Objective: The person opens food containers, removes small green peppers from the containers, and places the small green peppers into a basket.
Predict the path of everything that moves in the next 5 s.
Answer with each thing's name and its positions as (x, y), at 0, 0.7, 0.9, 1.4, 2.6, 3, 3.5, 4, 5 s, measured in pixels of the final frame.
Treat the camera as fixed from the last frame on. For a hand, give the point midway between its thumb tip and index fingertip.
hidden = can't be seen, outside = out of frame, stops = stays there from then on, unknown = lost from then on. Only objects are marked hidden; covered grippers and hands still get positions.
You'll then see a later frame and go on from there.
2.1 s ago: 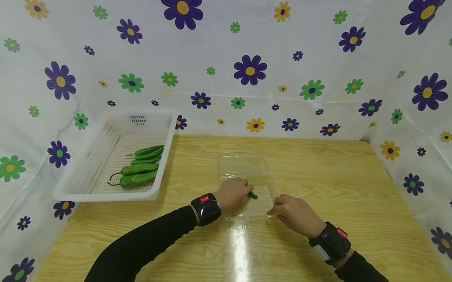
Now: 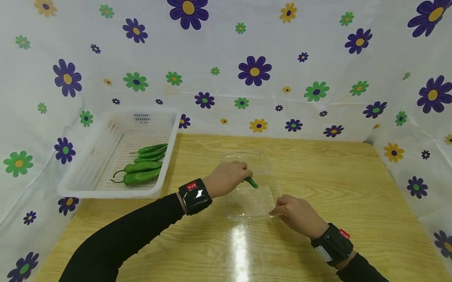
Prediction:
small green pepper: (250, 181) (195, 127) (180, 121) (153, 121) (159, 141) (159, 143) (158, 146) (156, 146) hidden
left hand: (238, 178) (189, 130) (176, 125) (151, 124) (155, 139) (155, 140) (154, 142) (151, 141) unknown

